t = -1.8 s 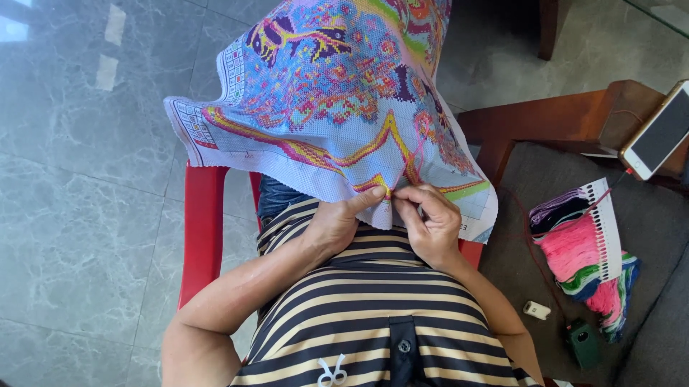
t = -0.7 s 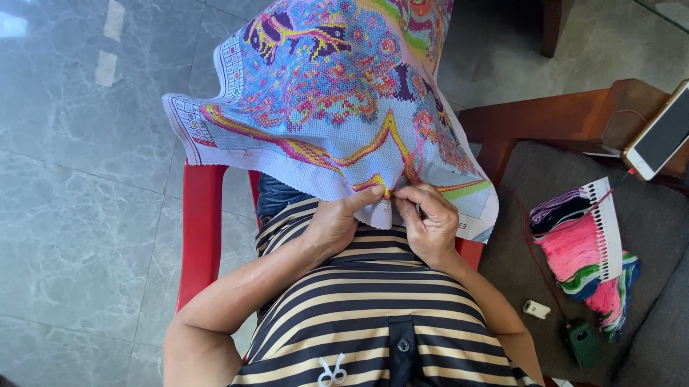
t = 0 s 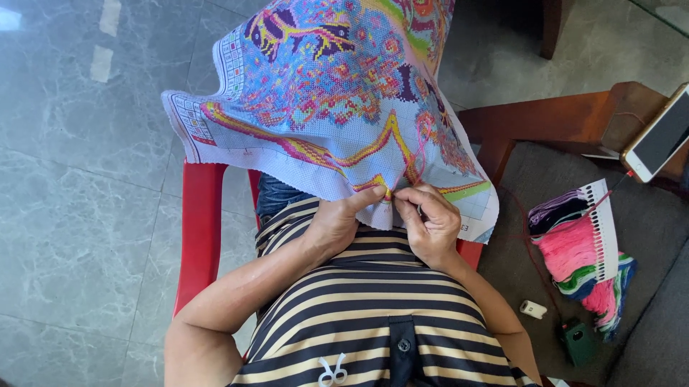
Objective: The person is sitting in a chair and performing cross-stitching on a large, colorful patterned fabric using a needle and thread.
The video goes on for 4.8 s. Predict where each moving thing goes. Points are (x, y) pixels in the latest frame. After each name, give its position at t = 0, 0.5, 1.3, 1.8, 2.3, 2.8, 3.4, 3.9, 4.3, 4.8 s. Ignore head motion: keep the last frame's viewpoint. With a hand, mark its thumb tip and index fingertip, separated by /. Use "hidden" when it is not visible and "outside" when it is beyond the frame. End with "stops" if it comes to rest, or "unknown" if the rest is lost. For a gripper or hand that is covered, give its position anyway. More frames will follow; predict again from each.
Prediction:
colorful cross-stitch fabric: (344, 101) (341, 108) (347, 111) (345, 107) (347, 106) (344, 110) (369, 102) (361, 90) (355, 86) (322, 126)
needle with pink thread: (395, 189) (399, 186) (433, 166) (515, 151) (411, 186) (492, 256) (547, 216) (565, 199) (528, 198) (379, 220)
left hand: (390, 188)/(377, 156) (397, 193)/(390, 170) (387, 191)/(372, 172) (375, 196)/(364, 157) (374, 187)/(367, 162) (370, 188)/(358, 156) (375, 188)/(365, 161) (347, 195)/(326, 168) (353, 181)/(339, 160) (322, 229)/(336, 204)
right hand: (399, 196)/(396, 195) (396, 193)/(404, 187) (525, 96)/(517, 99) (681, 153)/(590, 167) (415, 217)/(407, 199) outside/(640, 368) outside outside outside (373, 219)/(385, 172)

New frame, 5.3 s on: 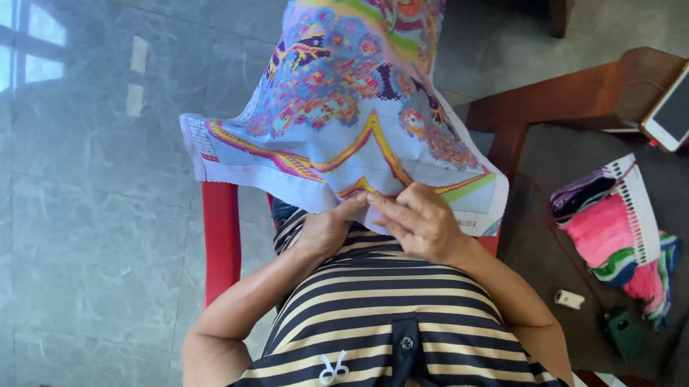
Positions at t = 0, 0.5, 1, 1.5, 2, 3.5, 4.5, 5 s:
needle with pink thread: (371, 197) (395, 204) (383, 196) stops
right hand: (380, 218)/(369, 198) (411, 201)/(400, 196) (394, 198)/(384, 193) (395, 198)/(385, 195) (393, 197)/(384, 195) stops

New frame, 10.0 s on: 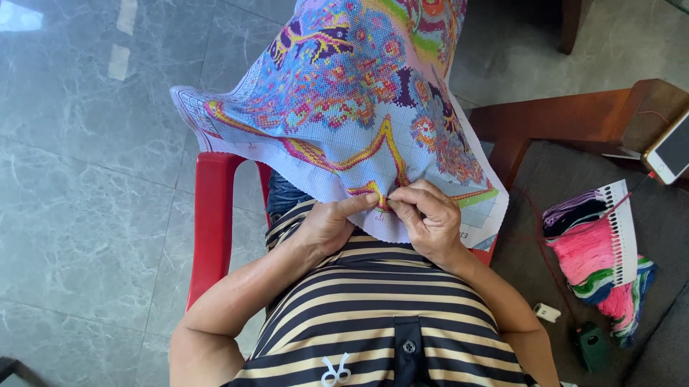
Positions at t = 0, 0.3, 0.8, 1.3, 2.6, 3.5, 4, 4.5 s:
colorful cross-stitch fabric: (355, 113) (353, 113) (350, 113) (348, 113) (347, 110) (358, 119) (363, 111) (365, 104)
needle with pink thread: (386, 198) (382, 201) (394, 202) (374, 193) (386, 202) (431, 264) (498, 204) (423, 198)
left hand: (382, 196)/(376, 164) (384, 195)/(375, 163) (389, 202)/(377, 171) (386, 195)/(368, 168) (370, 184)/(364, 167) (312, 197)/(332, 189) (368, 191)/(358, 159) (370, 176)/(367, 159)
right hand: (391, 197)/(389, 197) (382, 196)/(389, 190) (399, 197)/(397, 197) (377, 197)/(370, 196) (367, 239)/(390, 193) (422, 248)/(420, 253) (589, 239)/(601, 238) (414, 221)/(427, 180)

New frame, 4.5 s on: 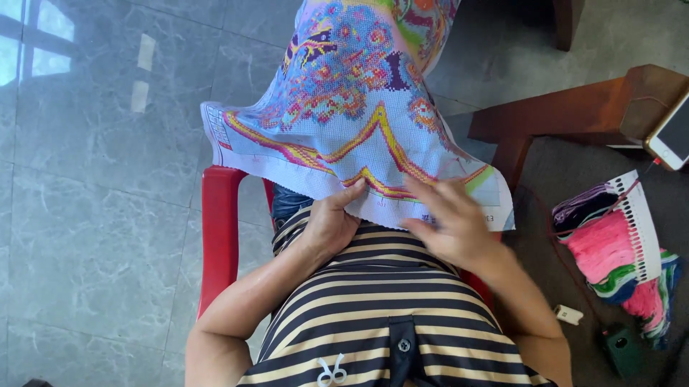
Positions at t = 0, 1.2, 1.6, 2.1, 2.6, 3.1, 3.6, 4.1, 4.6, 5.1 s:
colorful cross-stitch fabric: (355, 108) (355, 116) (350, 119) (350, 115) (350, 116) (351, 115) (350, 114) (348, 115) stops
needle with pink thread: (415, 193) hidden (408, 217) (384, 209) (383, 208) (383, 206) (381, 202) stops
left hand: (364, 176)/(361, 161) (376, 191)/(373, 167) (371, 196)/(366, 171) (382, 196)/(374, 167) (379, 196)/(372, 166) (380, 195)/(373, 166) (377, 188)/(367, 160) (375, 186)/(364, 158) (373, 188)/(365, 158) (388, 193)/(376, 173)

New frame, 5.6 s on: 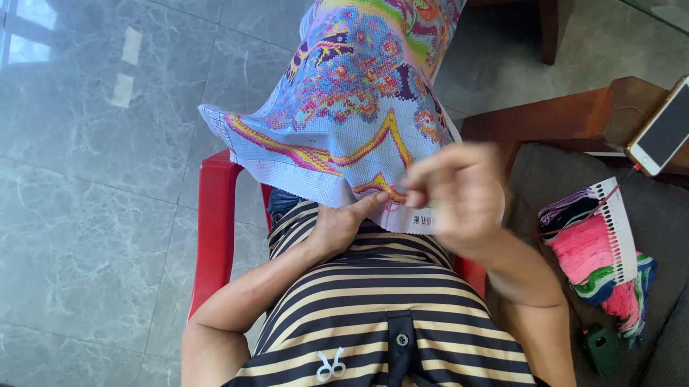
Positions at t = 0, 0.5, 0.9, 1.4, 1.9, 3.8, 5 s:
colorful cross-stitch fabric: (357, 111) (361, 108) (360, 108) (353, 103) (356, 102) (367, 126) (367, 111)
needle with pink thread: (394, 193) (393, 160) (413, 153) (351, 143) (341, 185) hidden (389, 194)
left hand: (394, 189)/(383, 173) (395, 186)/(388, 162) (381, 179)/(373, 156) (363, 171)/(334, 151) (339, 240)/(328, 163) (361, 190)/(355, 171) (389, 187)/(380, 162)
right hand: (442, 170)/(432, 167) (420, 145)/(407, 144) (460, 124)/(459, 124) (361, 126)/(351, 128) (370, 123)/(358, 126) unknown

